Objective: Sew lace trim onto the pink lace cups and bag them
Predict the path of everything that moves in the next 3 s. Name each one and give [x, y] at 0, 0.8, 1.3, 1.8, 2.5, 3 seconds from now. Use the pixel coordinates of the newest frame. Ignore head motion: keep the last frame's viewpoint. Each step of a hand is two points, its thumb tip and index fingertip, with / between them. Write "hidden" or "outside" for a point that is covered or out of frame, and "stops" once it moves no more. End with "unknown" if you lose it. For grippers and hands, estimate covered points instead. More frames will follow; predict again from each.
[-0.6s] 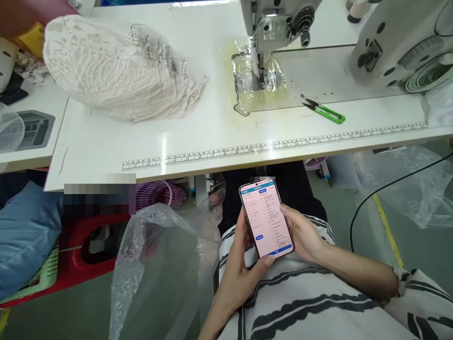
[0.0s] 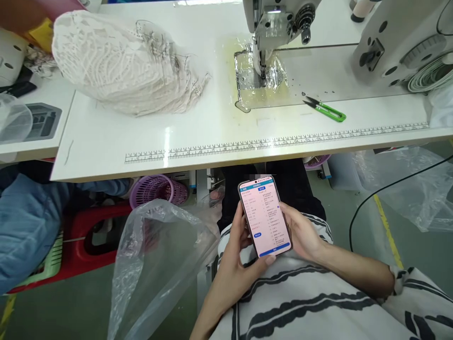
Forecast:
smartphone: [265, 216] [263, 211] [339, 148] [317, 178] [283, 207] [294, 194]
right hand: [278, 202]/[262, 203] [278, 199]/[262, 197] [362, 140]/[339, 132] [319, 178]/[310, 165] [292, 206]/[280, 192] [305, 187]/[292, 182]

